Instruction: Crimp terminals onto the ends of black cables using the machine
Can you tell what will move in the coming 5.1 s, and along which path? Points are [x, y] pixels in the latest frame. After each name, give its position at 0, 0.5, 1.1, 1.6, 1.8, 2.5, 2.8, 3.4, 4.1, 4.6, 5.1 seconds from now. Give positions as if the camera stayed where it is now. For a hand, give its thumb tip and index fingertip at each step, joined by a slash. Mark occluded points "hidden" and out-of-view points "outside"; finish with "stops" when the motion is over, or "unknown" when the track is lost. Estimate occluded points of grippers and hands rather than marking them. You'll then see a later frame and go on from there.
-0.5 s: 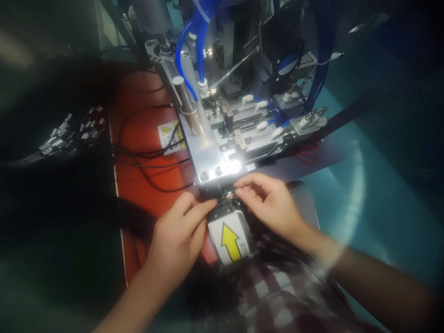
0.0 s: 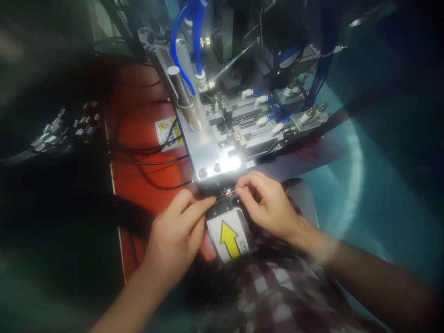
right hand: [241, 190]/[239, 196] [240, 189]/[239, 195] [240, 188]/[240, 196] [241, 189]/[239, 197] [238, 190]/[237, 197] [238, 188]/[238, 196] [234, 186]/[233, 191] [235, 188]/[236, 194] [234, 188]/[235, 195] [228, 189]/[227, 194] [236, 187]/[234, 196]

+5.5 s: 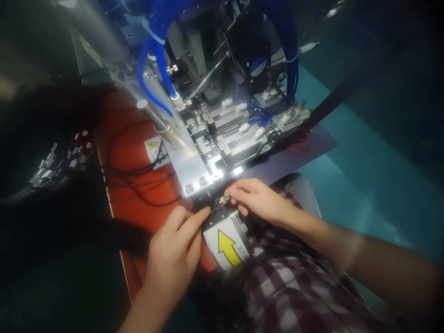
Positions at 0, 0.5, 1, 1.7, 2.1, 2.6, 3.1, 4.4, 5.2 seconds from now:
black cable: [212, 207] [213, 205] [214, 205] [215, 205] [215, 205] [215, 206] [199, 218] [201, 215] [200, 215]
left hand: [196, 223]/[210, 211] [196, 223]/[210, 210] [195, 221]/[211, 212] [196, 222]/[211, 212] [196, 223]/[211, 212] [196, 223]/[211, 212] [187, 241]/[185, 228] [169, 237]/[190, 223] [169, 236]/[188, 223]

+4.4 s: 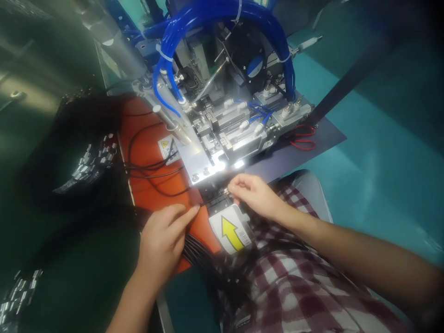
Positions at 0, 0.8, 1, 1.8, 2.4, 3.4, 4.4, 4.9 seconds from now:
black cable: [206, 203] [206, 203] [206, 203] [204, 204] [200, 207] [188, 190] stops
left hand: [180, 221]/[197, 210] [180, 221]/[196, 210] [181, 220]/[196, 210] [182, 220]/[195, 212] [184, 222]/[195, 214] [175, 201]/[186, 195] unknown
right hand: [228, 188]/[233, 194] [228, 186]/[232, 195] [233, 183]/[232, 192] [229, 185]/[239, 196] [273, 199]/[276, 211] [295, 225]/[296, 238] [284, 230]/[290, 241] [277, 231]/[283, 239]

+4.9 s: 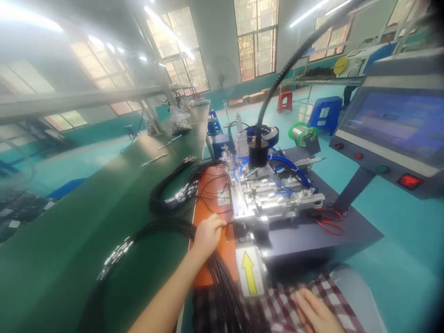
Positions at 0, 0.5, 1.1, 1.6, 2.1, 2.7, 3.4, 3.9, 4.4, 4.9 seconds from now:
black cable: [228, 223] [226, 222] [217, 235] [217, 221] [216, 231] [214, 226] stops
black cable: hidden hidden hidden hidden hidden [246, 312] [258, 279] [261, 281] [260, 279] [252, 261]
left hand: [228, 228]/[226, 220] [220, 227]/[226, 223] [207, 260]/[207, 266] [217, 231]/[215, 234] [215, 243]/[214, 246] [224, 280]/[236, 271] [258, 289]/[263, 282] [261, 284]/[265, 287] [264, 278]/[261, 291] [254, 256]/[250, 265]
right hand: [292, 292]/[302, 317] [278, 288]/[289, 310] [280, 295]/[292, 319] [270, 322]/outside [264, 329]/[261, 332] [260, 327]/outside [267, 285]/[262, 279] [267, 277]/[264, 280] [266, 272]/[262, 275] [266, 257]/[257, 248]

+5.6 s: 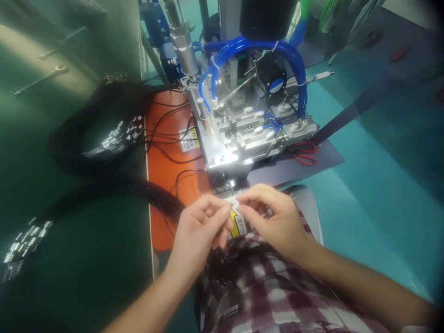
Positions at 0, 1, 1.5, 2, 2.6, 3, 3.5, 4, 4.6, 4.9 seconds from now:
black cable: [230, 213] [226, 214] [223, 212] [226, 212] [231, 213] [230, 213] [242, 226] [226, 212] [226, 214] [231, 215]
left hand: [232, 205]/[227, 215] [227, 203]/[225, 213] [227, 201]/[228, 206] [227, 203]/[225, 211] [233, 208]/[229, 219] [231, 207]/[227, 218] [246, 224]/[240, 225] [228, 204]/[224, 212] [226, 206]/[222, 213] [234, 210]/[227, 217]
right hand: [242, 206]/[239, 206] [238, 208]/[240, 217] [236, 203]/[238, 211] [233, 210]/[235, 215] [235, 203]/[242, 214] [235, 203]/[239, 217] [239, 212]/[245, 220] [235, 202]/[234, 205] [230, 208]/[237, 215] [233, 205]/[239, 212]

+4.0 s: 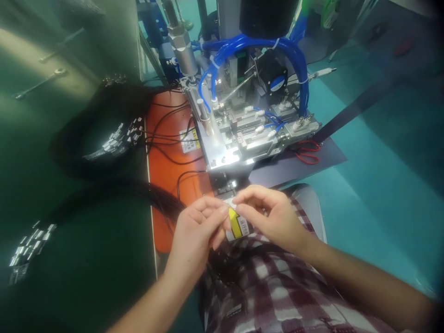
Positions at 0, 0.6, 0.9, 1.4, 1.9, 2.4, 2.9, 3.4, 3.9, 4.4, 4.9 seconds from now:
right hand: [237, 204]/[235, 207] [232, 210]/[239, 217] [234, 207]/[242, 214] [241, 207]/[239, 209] [237, 208]/[239, 210] [238, 214]/[240, 224] [238, 206]/[237, 208] [233, 206]/[240, 216] [232, 208]/[235, 213] [238, 205]/[239, 214] [239, 200]/[241, 208]

